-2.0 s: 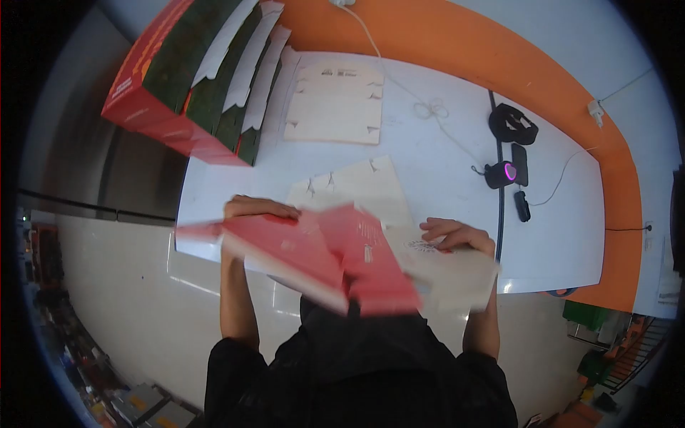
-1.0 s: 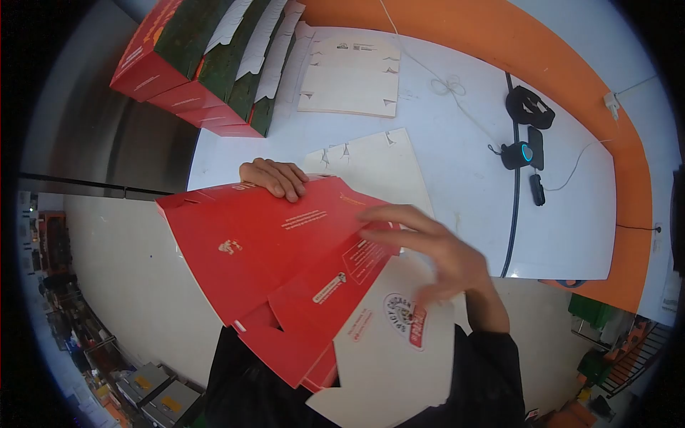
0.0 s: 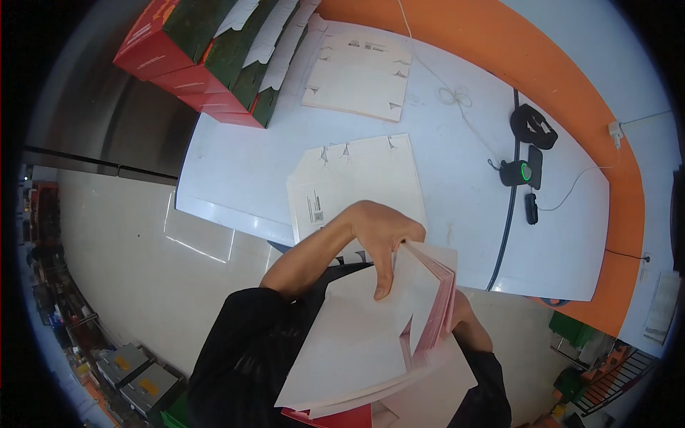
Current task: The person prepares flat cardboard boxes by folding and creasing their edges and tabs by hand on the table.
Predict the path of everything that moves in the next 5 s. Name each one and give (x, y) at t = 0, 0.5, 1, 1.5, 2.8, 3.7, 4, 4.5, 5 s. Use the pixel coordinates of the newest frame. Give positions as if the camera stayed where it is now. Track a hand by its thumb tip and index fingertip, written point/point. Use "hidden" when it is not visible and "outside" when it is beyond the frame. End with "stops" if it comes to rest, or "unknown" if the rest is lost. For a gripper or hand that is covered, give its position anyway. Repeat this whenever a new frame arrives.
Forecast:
stack of red and white flat box blanks: (369, 337) (323, 332) (376, 346) (400, 302) (371, 339) (342, 314) (336, 307) (308, 217) (307, 194)
left hand: (383, 292)/(394, 284) (336, 288)/(360, 275) (374, 297)/(394, 283) (385, 265)/(402, 238) (386, 285)/(395, 282) (284, 309)/(299, 290) (285, 291)/(289, 275) (326, 248)/(327, 234) (269, 190)/(270, 181)
right hand: (402, 363)/(362, 331) (380, 364)/(336, 328) (404, 354)/(359, 330) (521, 381)/(421, 362) (423, 337)/(423, 327) (442, 332)/(433, 311) (430, 349)/(419, 325) (300, 291)/(312, 266) (340, 252)/(347, 230)

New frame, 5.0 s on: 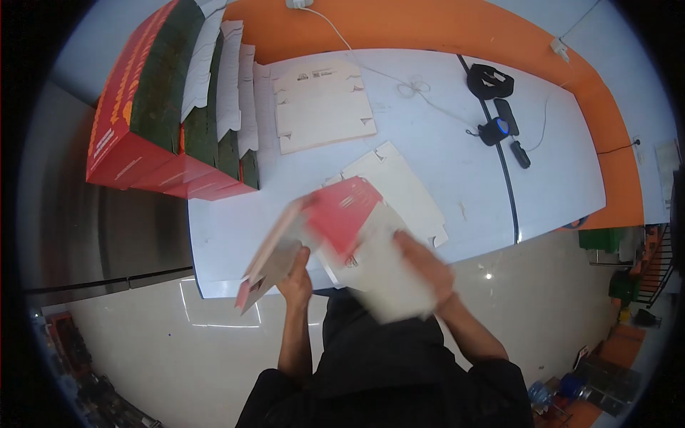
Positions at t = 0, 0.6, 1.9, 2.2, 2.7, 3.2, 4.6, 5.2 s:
stack of red and white flat box blanks: (340, 235) (359, 198) (368, 220) (364, 217) (356, 217) (346, 202) (373, 190) (388, 216)
left hand: (300, 246)/(295, 238) (325, 226)/(315, 217) (341, 227)/(334, 229) (335, 226)/(332, 225) (331, 227)/(329, 225) (323, 238)/(318, 231) (325, 202)/(353, 172) (349, 236)/(334, 226)
right hand: (396, 273)/(396, 252) (406, 217)/(414, 209) (354, 187)/(345, 174) (349, 187)/(340, 177) (343, 189)/(336, 179) (359, 172)/(353, 158) (415, 173)/(417, 151) (417, 204)/(426, 187)

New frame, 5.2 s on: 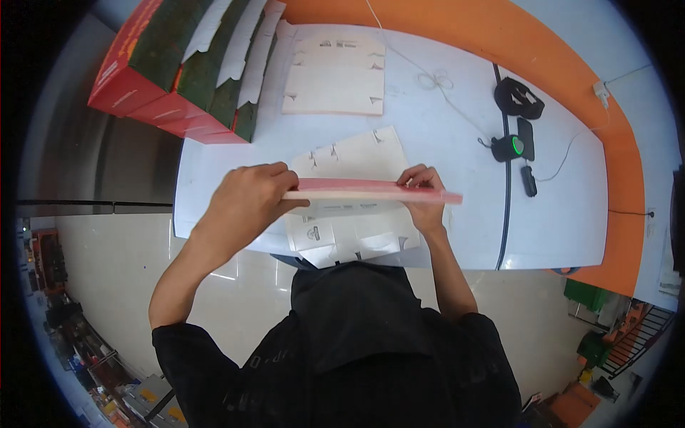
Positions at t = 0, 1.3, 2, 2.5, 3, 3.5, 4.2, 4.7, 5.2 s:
left hand: (299, 204)/(287, 190) (307, 189)/(299, 187) (313, 205)/(314, 217) (300, 210)/(316, 229) (301, 216)/(317, 236) (312, 178)/(311, 179) (313, 179)/(312, 177) (317, 177)/(316, 180) (318, 186)/(316, 179)
right hand: (392, 194)/(406, 179) (358, 128)/(336, 111) (334, 142)/(315, 138) (326, 150)/(302, 144) (325, 156)/(302, 152) (324, 158)/(300, 155) (311, 159)/(310, 148) (318, 169)/(318, 157) (327, 197)/(318, 174)

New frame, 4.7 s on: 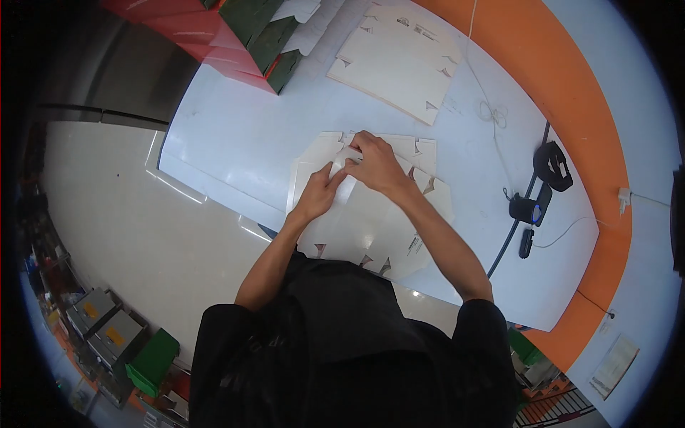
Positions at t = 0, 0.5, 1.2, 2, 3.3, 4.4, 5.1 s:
stack of red and white flat box blanks: (372, 212) (375, 208) (371, 214) (375, 214) (379, 222) (369, 229) (370, 225)
left hand: (344, 170)/(340, 170) (339, 177)/(339, 168) (341, 166)/(342, 171) (345, 163)/(346, 165) (364, 174)/(358, 173) stops
right hand: (350, 164)/(354, 149) (348, 197)/(349, 170) (358, 190)/(354, 167) (360, 176)/(353, 147) (384, 183)/(390, 174) (387, 199)/(384, 192) (394, 187)/(387, 179)

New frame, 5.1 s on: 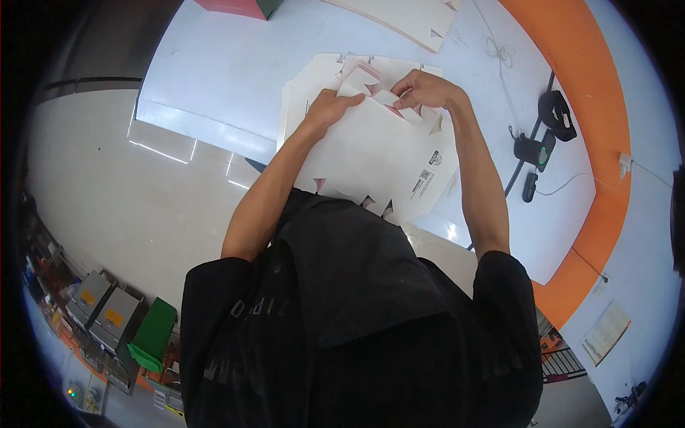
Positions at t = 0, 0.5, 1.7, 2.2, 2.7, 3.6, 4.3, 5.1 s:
stack of red and white flat box blanks: (372, 150) (374, 148) (376, 150) (379, 151) (390, 155) (376, 156) (392, 131) (398, 112)
left hand: (364, 97)/(354, 98) (365, 98)/(354, 96) (366, 98)/(358, 96) (366, 99)/(358, 97) (370, 99)/(363, 101) (363, 94)/(354, 93) (393, 65)/(379, 77) (376, 124)/(374, 117)
right hand: (399, 108)/(391, 101) (398, 116)/(391, 104) (400, 119)/(394, 103) (399, 108)/(398, 101) (431, 136)/(447, 95) (416, 151)/(419, 141) (452, 124)/(452, 114) (442, 133)/(446, 129)

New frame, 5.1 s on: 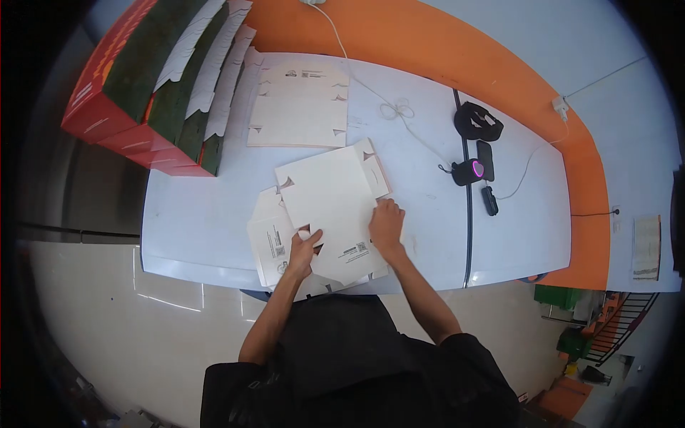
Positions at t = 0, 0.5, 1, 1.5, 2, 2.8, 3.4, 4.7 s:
stack of red and white flat box blanks: (334, 212) (336, 209) (361, 218) (331, 208) (313, 231) (314, 233) (324, 239) (288, 327)
left hand: (320, 229)/(318, 224) (324, 236)/(319, 227) (312, 235)/(305, 218) (293, 240)/(291, 234) (270, 245)/(271, 239) (271, 218)/(265, 206) (287, 206)/(283, 193) (255, 327)/(257, 298)
right hand: (376, 209)/(379, 204) (381, 211)/(383, 207) (383, 248)/(373, 229) (382, 246)/(384, 209) (367, 215)/(365, 207) (366, 209)/(358, 206) (339, 225)/(338, 188) (355, 337)/(346, 343)

